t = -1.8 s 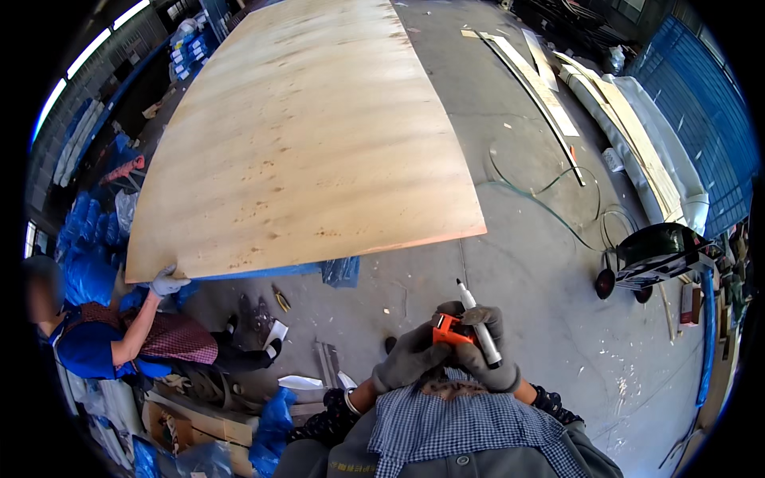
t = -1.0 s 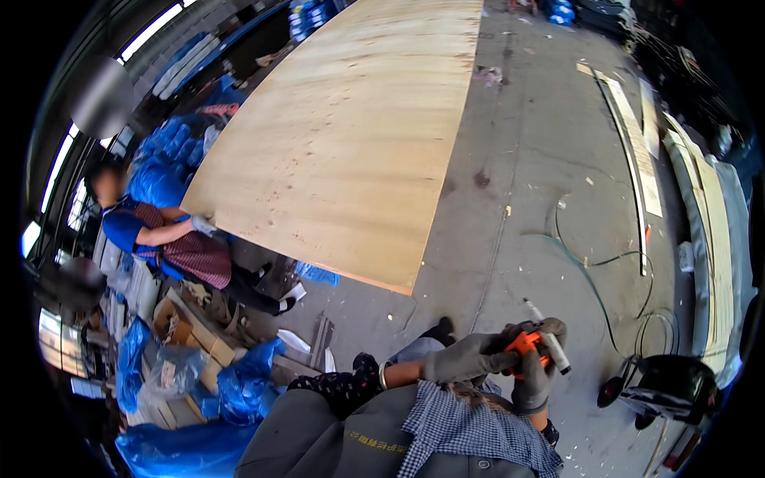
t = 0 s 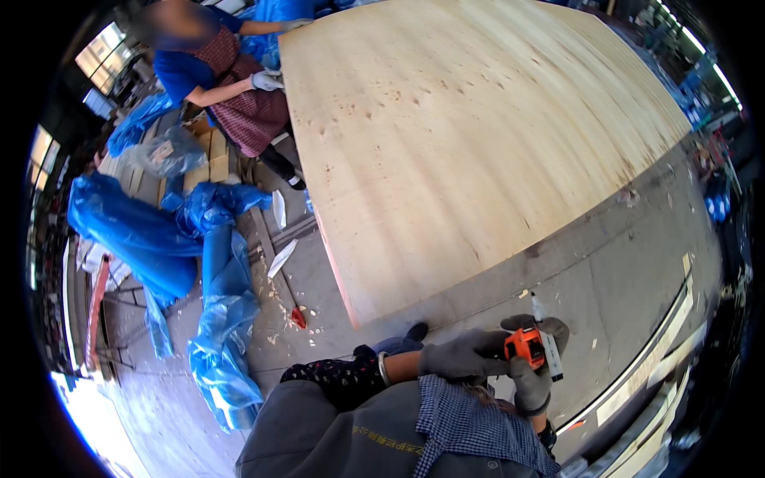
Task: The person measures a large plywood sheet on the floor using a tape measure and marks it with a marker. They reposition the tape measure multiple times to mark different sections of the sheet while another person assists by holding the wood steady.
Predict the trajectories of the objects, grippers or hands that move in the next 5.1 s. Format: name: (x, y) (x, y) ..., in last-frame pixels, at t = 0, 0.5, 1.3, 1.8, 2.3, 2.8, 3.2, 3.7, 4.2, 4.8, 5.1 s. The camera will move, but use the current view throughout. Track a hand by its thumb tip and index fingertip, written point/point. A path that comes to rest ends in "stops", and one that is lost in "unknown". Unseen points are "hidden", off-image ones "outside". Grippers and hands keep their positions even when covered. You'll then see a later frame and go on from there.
orange tape measure: (525, 347) (536, 331) (501, 349) (496, 405) (497, 390) (376, 367) (333, 296) (328, 208) (346, 307) (358, 352) (360, 353)
white marker with black tip: (547, 341) (553, 320) (510, 333) (519, 384) (512, 383) (405, 367) (326, 294) (309, 201) (344, 306) (343, 355) (344, 355)
left hand: (507, 368)/(522, 350) (506, 345)/(505, 325) (448, 327)/(442, 324) (275, 152)/(280, 147) (457, 306)/(466, 302) (291, 97)/(298, 106) (298, 123)/(303, 128) (299, 115)/(300, 119) (291, 112)/(296, 113) (289, 110)/(285, 114) (290, 113)/(284, 117)
right hand: (510, 359)/(533, 324) (518, 340)/(537, 313) (492, 346)/(499, 331) (501, 402)/(510, 387) (492, 389)/(501, 379) (387, 368)/(395, 357) (321, 297)/(320, 283) (305, 209)/(305, 195) (338, 311)/(340, 297) (337, 358)/(339, 348) (340, 359)/(340, 348)

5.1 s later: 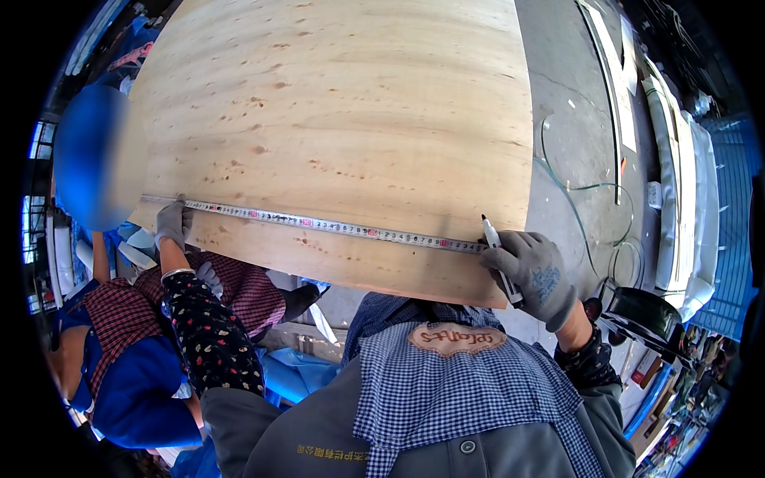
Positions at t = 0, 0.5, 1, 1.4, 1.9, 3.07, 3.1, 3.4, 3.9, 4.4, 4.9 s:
orange tape measure: (493, 252) (488, 250) (483, 245) (488, 243) (488, 255) (475, 232) (471, 228) (459, 228) (453, 225) stops
white marker with black tip: (501, 259) (495, 264) (493, 260) (496, 260) (504, 254) (479, 232) (476, 229) (465, 231) (461, 229) (462, 230) (467, 225)
left hand: (183, 194)/(182, 202) (186, 190)/(185, 203) (188, 188)/(190, 198) (187, 194)/(192, 202) (196, 181)/(199, 198) (344, 273)/(337, 272) (362, 273)/(355, 271) (429, 306)/(423, 300) (452, 312)/(448, 306) (456, 310)/(451, 302) (363, 256)/(375, 245)
right hand: (501, 269)/(492, 258) (497, 271)/(487, 261) (498, 272)/(488, 259) (496, 271)/(487, 260) (500, 260)/(494, 253) (488, 244)/(467, 237) (486, 241)/(466, 234) (479, 239)/(458, 234) (474, 236)/(455, 230) stops

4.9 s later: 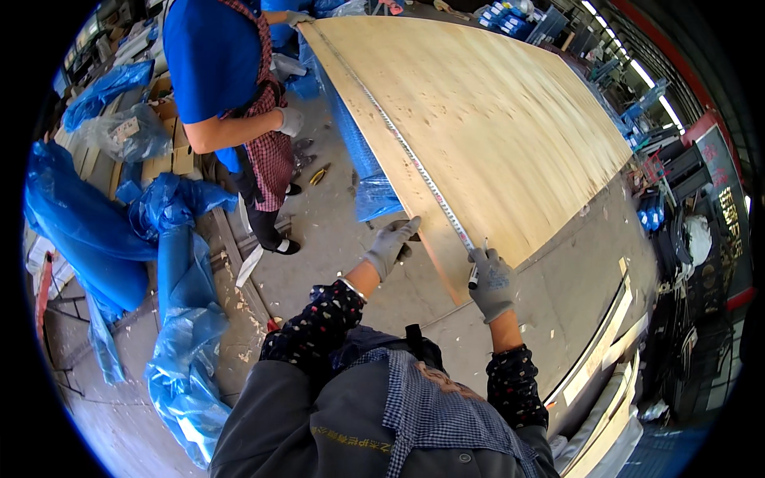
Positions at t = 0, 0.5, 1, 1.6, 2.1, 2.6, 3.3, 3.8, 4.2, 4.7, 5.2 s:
left hand: (416, 220)/(417, 229) (426, 199)/(422, 193) (425, 198)/(424, 198) (427, 207)/(428, 211) (434, 221)/(434, 221) (442, 230)/(444, 230) (441, 228)/(445, 231) (444, 229)/(445, 232) (440, 225)/(442, 229) (435, 222)/(435, 221) (430, 222)/(432, 221)

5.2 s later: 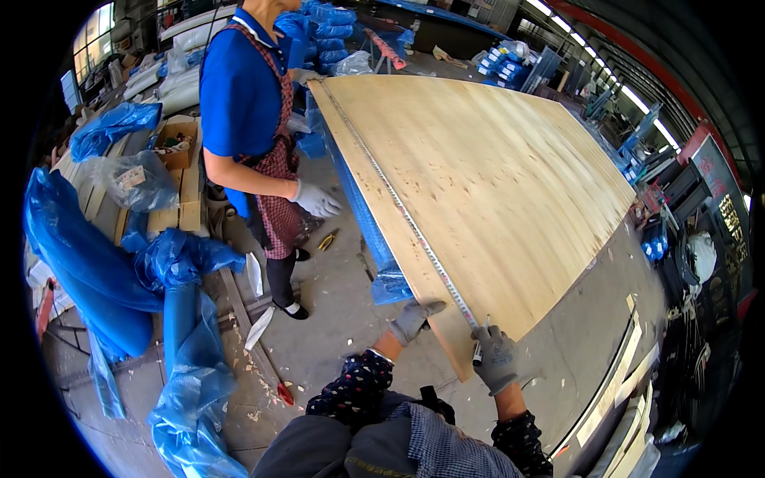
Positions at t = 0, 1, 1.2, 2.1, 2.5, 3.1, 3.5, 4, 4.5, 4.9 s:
left hand: (442, 305)/(444, 301) (441, 313)/(439, 324) (441, 313)/(437, 325) (441, 316)/(438, 330) (431, 281)/(431, 235) (633, 342)/(673, 114) (614, 456)/(727, 231) (649, 435)/(710, 178) unknown
right hand: (481, 355)/(477, 338) (481, 353)/(477, 337) (481, 352)/(477, 337) (480, 351)/(476, 337) (478, 347)/(478, 336) (469, 349)/(472, 330) (457, 359)/(468, 338) (463, 350)/(467, 330) (467, 351)/(470, 334) (468, 346)/(469, 332)

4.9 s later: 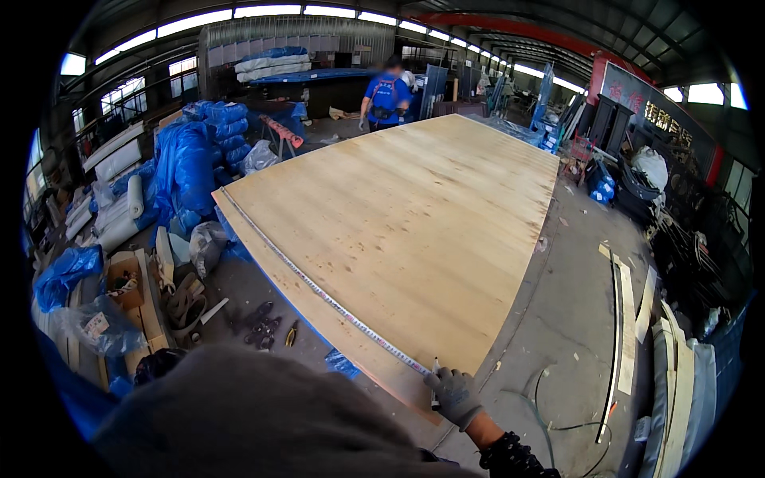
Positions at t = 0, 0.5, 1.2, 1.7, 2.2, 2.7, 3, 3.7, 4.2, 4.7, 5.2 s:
orange tape measure: (433, 379) (434, 379) (437, 379) (437, 381) (421, 383) (399, 397) (403, 398) (310, 338) (302, 339) (307, 354) (324, 382)
white marker with black tip: (435, 385) (436, 385) (438, 385) (437, 388) (426, 385) (417, 404) (432, 411) (340, 354) (330, 356) (332, 375) (339, 395)
left hand: outside/(380, 467) (372, 465)/(345, 406) outside outside (261, 323)/(261, 319) (281, 255)/(289, 260) (251, 250)/(259, 252) (248, 257)/(257, 262) (255, 260)/(264, 265) (253, 264)/(261, 268) (247, 264)/(256, 269)
right hand: (436, 393)/(431, 381) (435, 394)/(432, 381) (439, 392)/(433, 381) (441, 395)/(434, 386) (424, 388)/(421, 382) (414, 410)/(410, 405) (425, 418)/(422, 412) (336, 363)/(332, 356) (327, 364)/(323, 357) (328, 380)/(326, 372) (332, 402)/(332, 392)

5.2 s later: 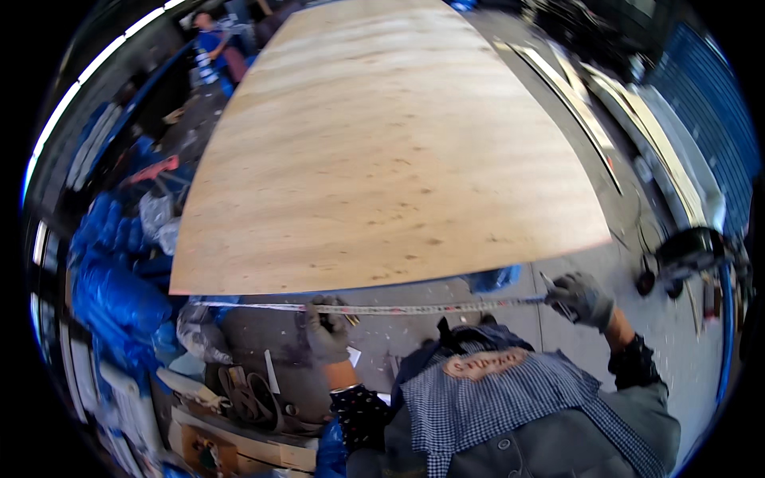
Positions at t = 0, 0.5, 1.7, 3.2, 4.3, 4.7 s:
orange tape measure: (553, 299) (564, 301) (565, 287) (555, 229) (577, 218) (571, 217)
white marker with black tip: (558, 296) (566, 299) (572, 287) hidden (584, 211) (580, 206)
left hand: (307, 308)/(321, 300) (318, 300)/(327, 296) (285, 310)/(299, 307) (321, 272)/(322, 272) (507, 238)/(503, 231) (517, 235)/(509, 230)
right hand: (559, 307)/(552, 301) (566, 309)/(562, 303) (568, 295)/(567, 290) (557, 241)/(551, 230) (583, 226)/(580, 212) (576, 220)/(575, 204)

